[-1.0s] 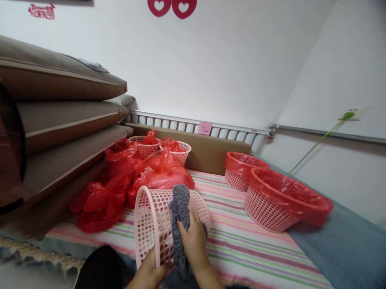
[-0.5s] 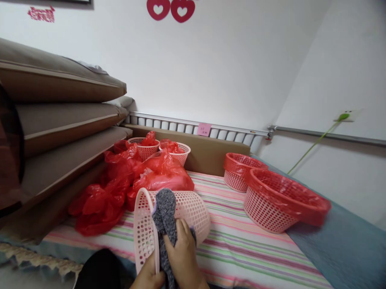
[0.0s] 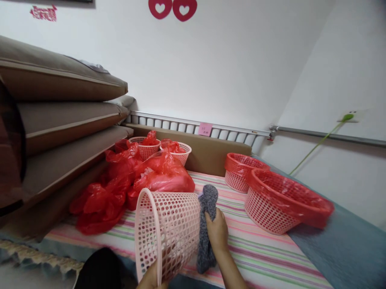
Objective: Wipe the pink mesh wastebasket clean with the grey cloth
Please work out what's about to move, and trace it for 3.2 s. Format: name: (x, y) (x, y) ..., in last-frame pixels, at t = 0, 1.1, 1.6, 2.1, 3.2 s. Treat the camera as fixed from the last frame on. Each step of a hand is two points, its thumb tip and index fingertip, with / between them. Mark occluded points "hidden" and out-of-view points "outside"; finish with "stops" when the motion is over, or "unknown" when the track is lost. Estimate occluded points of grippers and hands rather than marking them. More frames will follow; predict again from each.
grey cloth: (206, 227) (166, 226) (196, 227) (209, 231) (166, 226)
left hand: (173, 274)/(175, 246) (174, 281)/(178, 253) unknown
right hand: (207, 212)/(209, 209) (167, 236)/(168, 221) (199, 215)/(201, 207) (212, 213)/(212, 209) (171, 242)/(169, 223)

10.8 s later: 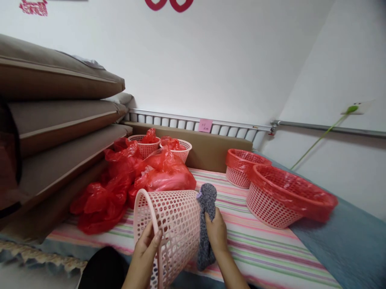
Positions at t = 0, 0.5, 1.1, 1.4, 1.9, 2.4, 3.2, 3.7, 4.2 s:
grey cloth: (205, 225) (205, 224) (206, 226) (206, 225) (205, 226) (183, 223) (174, 227) (210, 225) (194, 227)
left hand: (160, 227)/(161, 216) (160, 228)/(161, 218) (169, 240)/(166, 220) (173, 252)/(169, 229) (178, 257)/(176, 234) (181, 259)/(179, 234) (180, 283)/(184, 246) outside/(185, 251) outside/(183, 248)
right hand: (208, 212)/(208, 210) (207, 212)/(208, 210) (208, 212)/(208, 210) (208, 212)/(208, 210) (207, 211)/(206, 209) (184, 218)/(182, 211) (180, 226)/(176, 217) (211, 209)/(212, 207) (195, 216)/(195, 206)

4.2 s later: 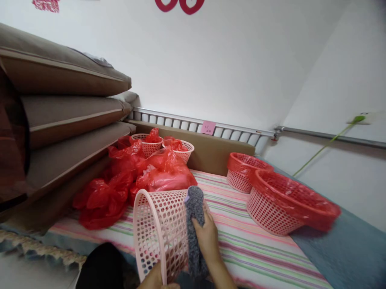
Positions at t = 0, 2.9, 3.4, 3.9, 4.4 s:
grey cloth: (195, 228) (169, 227) (205, 228) (209, 230) (210, 231)
left hand: outside/(184, 249) (183, 263)/(188, 256) (173, 263)/(191, 271) unknown
right hand: (196, 217)/(197, 208) (173, 240)/(173, 223) (206, 212)/(207, 206) (211, 210)/(211, 206) (211, 212)/(211, 210)

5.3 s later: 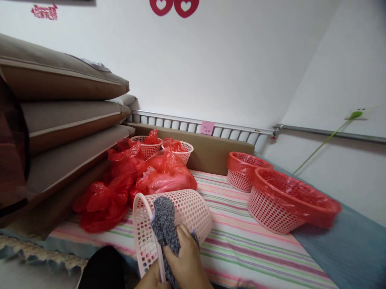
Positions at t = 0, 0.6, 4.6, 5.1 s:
grey cloth: (166, 231) (200, 227) (209, 228) (196, 230)
left hand: (172, 286)/(180, 260) outside/(187, 256) (187, 285)/(192, 254) (181, 264)/(183, 237)
right hand: (170, 245)/(168, 226) (202, 214)/(202, 207) (210, 208)/(210, 204) (198, 217)/(198, 209)

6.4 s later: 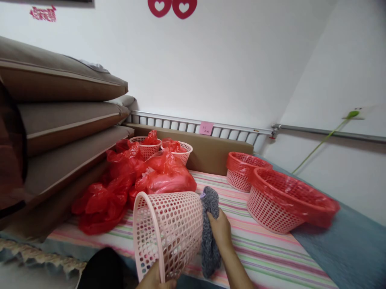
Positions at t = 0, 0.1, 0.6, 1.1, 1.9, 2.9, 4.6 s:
grey cloth: (209, 230) (212, 232) (192, 230) (167, 229) (211, 229) (166, 228) (164, 227)
left hand: (176, 282)/(183, 254) (176, 284)/(182, 250) (179, 274)/(182, 244) unknown
right hand: (210, 211)/(211, 208) (212, 211)/(212, 209) (194, 219)/(195, 208) (172, 239)/(170, 221) (210, 207)/(210, 203) (170, 237)/(169, 219) (171, 236)/(170, 219)

